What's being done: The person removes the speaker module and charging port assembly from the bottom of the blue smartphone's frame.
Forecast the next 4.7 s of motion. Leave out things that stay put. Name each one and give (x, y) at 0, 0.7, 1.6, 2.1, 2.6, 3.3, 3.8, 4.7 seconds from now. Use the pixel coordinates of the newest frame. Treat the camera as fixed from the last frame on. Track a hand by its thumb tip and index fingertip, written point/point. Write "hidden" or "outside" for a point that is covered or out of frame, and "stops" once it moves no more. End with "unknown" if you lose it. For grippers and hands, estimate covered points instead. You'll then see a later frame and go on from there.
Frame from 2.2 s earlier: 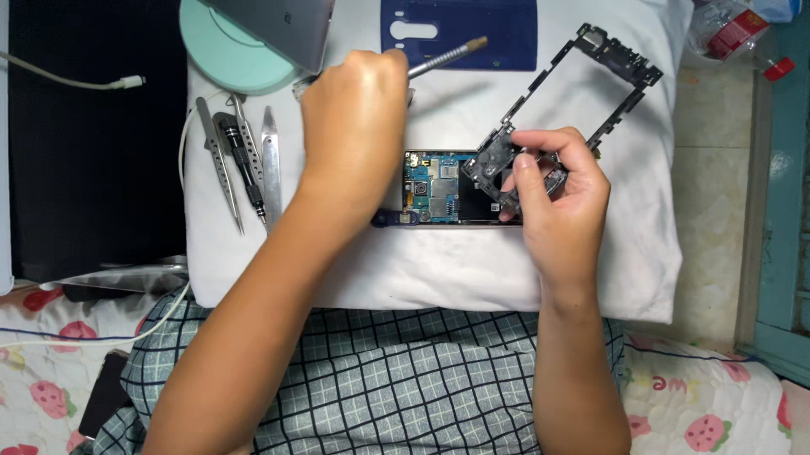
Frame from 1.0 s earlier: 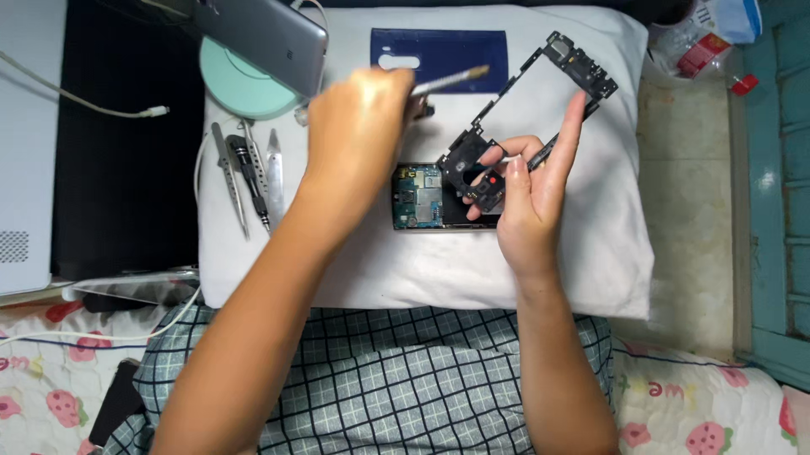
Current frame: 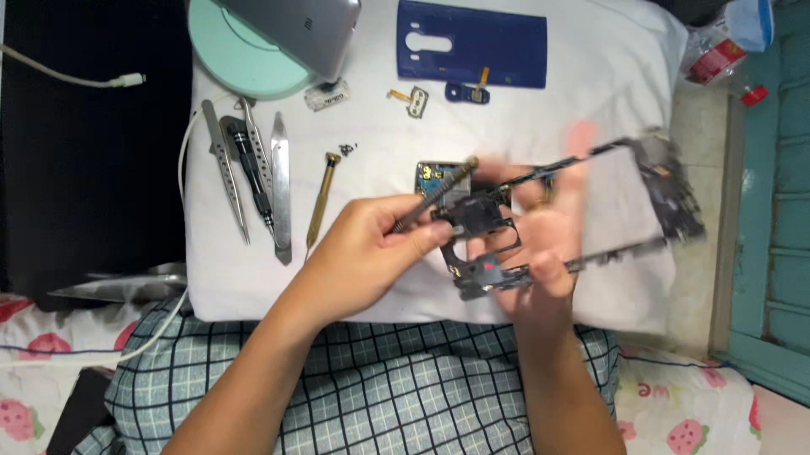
black plastic phone midframe: (567, 217) (544, 227) (529, 219) (465, 208) (472, 267) (480, 273) (487, 278) (483, 272)
gray screwdriver with gold cap: (415, 212) (433, 218) (411, 198) (361, 177) (392, 201) (407, 211) (422, 221) (415, 211)
tiny rectangular metal-rimmed part: hidden (453, 205) (465, 220) hidden hidden hidden hidden hidden
left hand: (445, 229)/(456, 232) (435, 220)/(439, 202) (433, 227)/(445, 189) (399, 191)/(413, 198) (427, 225)/(433, 216) (444, 240)/(435, 240) (453, 259)/(446, 254) (449, 243)/(451, 233)
right hand: (538, 247)/(578, 131) (491, 227)/(525, 167) (509, 238)/(521, 175) (502, 411)/(510, 383) (487, 245)/(489, 256) (462, 264)/(471, 249) (463, 279)/(476, 273) (465, 265)/(475, 258)

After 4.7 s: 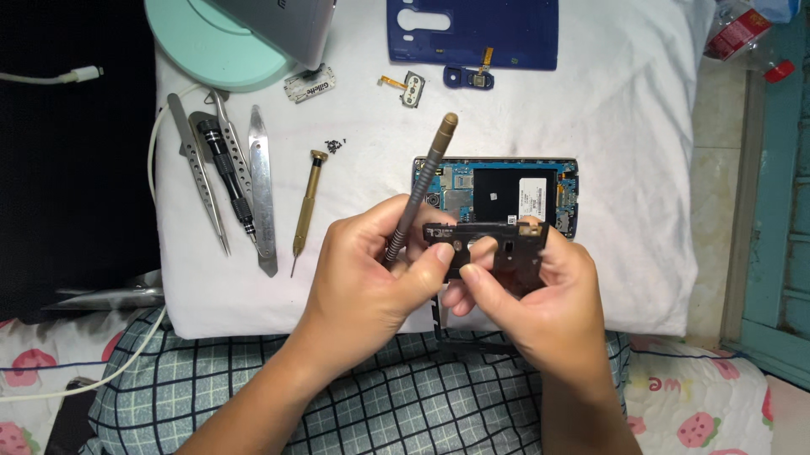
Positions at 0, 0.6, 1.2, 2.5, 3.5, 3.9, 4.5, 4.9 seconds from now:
black plastic phone midframe: (486, 278) (485, 287) (479, 279) (540, 257) (463, 275) (464, 293) (480, 303) (554, 336)
gray screwdriver with gold cap: (409, 212) (412, 202) (387, 178) (440, 69) (382, 193) (387, 210) (403, 230) (411, 209)
left hand: (448, 248)/(449, 236) (443, 244)/(454, 239) (409, 194)/(462, 206) (432, 85)/(413, 96) (423, 223)/(415, 227) (428, 245)/(413, 252) (434, 271)/(426, 274) (450, 239)/(464, 230)
right hand: (466, 269)/(477, 262) (465, 268)/(491, 266) (469, 254)/(476, 240) (556, 194)/(539, 176) (500, 234)/(480, 234) (504, 240)/(500, 251) (511, 248)/(507, 257) (503, 277)/(487, 292)

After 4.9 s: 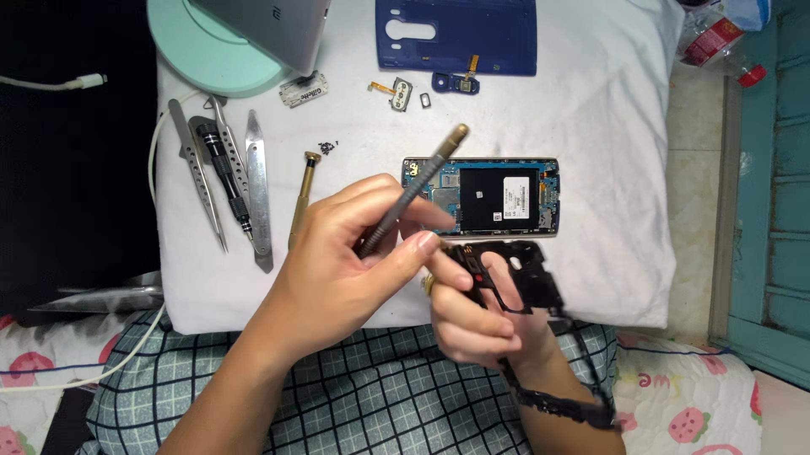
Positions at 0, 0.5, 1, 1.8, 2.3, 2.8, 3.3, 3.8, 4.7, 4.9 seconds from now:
black plastic phone midframe: (532, 326) (531, 316) (529, 318) (463, 308) (471, 271) (474, 269) (458, 260) stops
gray screwdriver with gold cap: (396, 209) (415, 217) (413, 210) (383, 195) (428, 232) (428, 231) (419, 215) (421, 215) stops
left hand: (432, 236)/(446, 228) (447, 250)/(440, 266) (445, 243)/(425, 261) (419, 234)/(437, 223) (453, 271)/(452, 260) (458, 266)/(451, 261) (448, 250)/(430, 256) (445, 257)/(420, 264) (444, 257)/(432, 254) (445, 260)/(436, 248)
right hand: (483, 272)/(470, 287) (498, 289)/(471, 304) (465, 264)/(466, 312) (495, 245)/(482, 256) (479, 275)/(480, 270) (482, 271)/(492, 277) (465, 256)/(477, 269) stops

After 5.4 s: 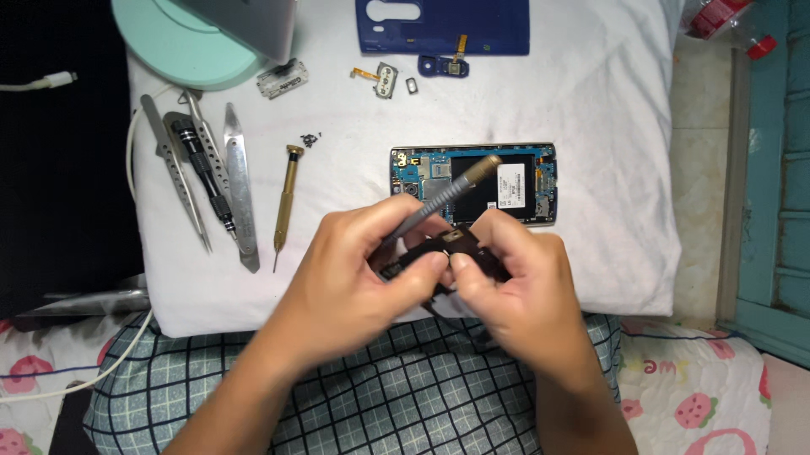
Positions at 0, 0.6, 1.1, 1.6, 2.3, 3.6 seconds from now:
black plastic phone midframe: (449, 263) (465, 300) (526, 290) (563, 273) (544, 206) (518, 171)
gray screwdriver with gold cap: (418, 217) (420, 227) (395, 190) (441, 91) (390, 111) (331, 199)
small black square part: hidden hidden (446, 238) (468, 166) (493, 85) (493, 85)
left hand: (439, 259)/(437, 244) (459, 260)/(462, 259) (439, 236)/(437, 234) (461, 99)/(449, 101) (398, 127)/(382, 129) (338, 268)/(351, 247)
right hand: (458, 257)/(456, 258) (475, 271)/(486, 270) (520, 214)/(485, 257) (554, 190)/(528, 216) (591, 157)/(567, 157) (463, 188)/(436, 171)

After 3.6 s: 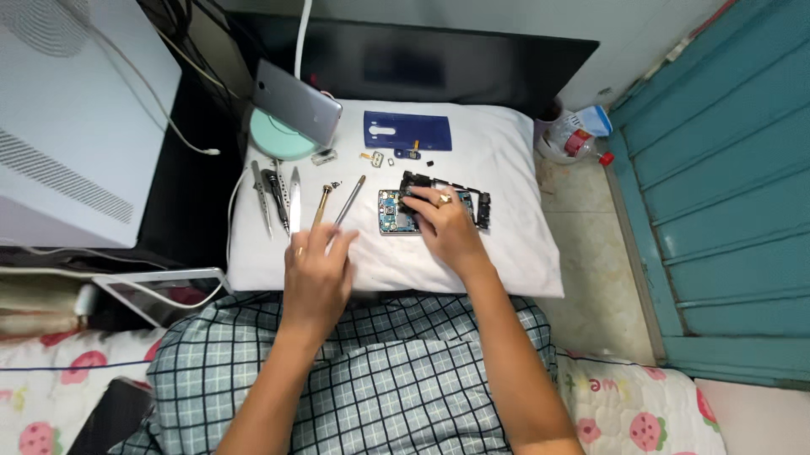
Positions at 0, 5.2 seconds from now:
left hand: (345, 252)/(354, 236) outside
right hand: (418, 215)/(402, 202) outside/(477, 449)

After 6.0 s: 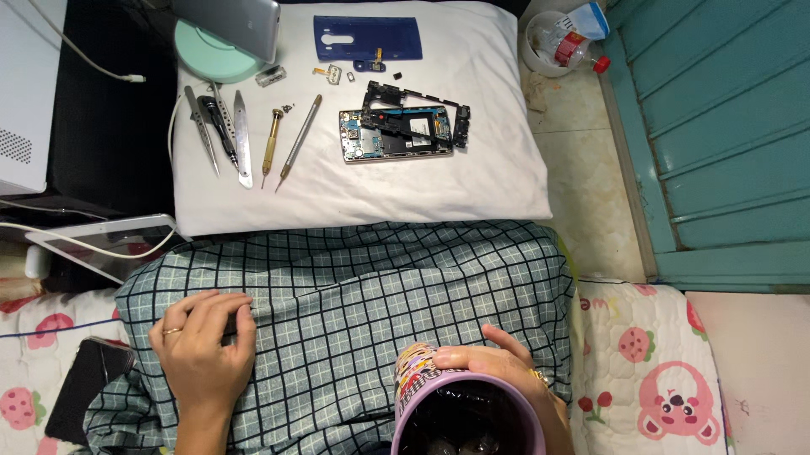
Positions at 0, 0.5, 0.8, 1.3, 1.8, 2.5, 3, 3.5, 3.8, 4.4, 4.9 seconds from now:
purple patterned cup: (463, 411) (465, 401) (469, 393) (464, 389) (463, 384) (463, 377) stops
right hand: (475, 387)/(455, 360) (476, 383)/(473, 356) (470, 375)/(459, 345) (473, 371)/(473, 345) (480, 360)/(473, 340) (466, 353)/(458, 327) (470, 352)/(458, 331) (470, 353)/(466, 322) (470, 351)/(463, 325) (469, 356)/(459, 328) (469, 354)/(475, 323)

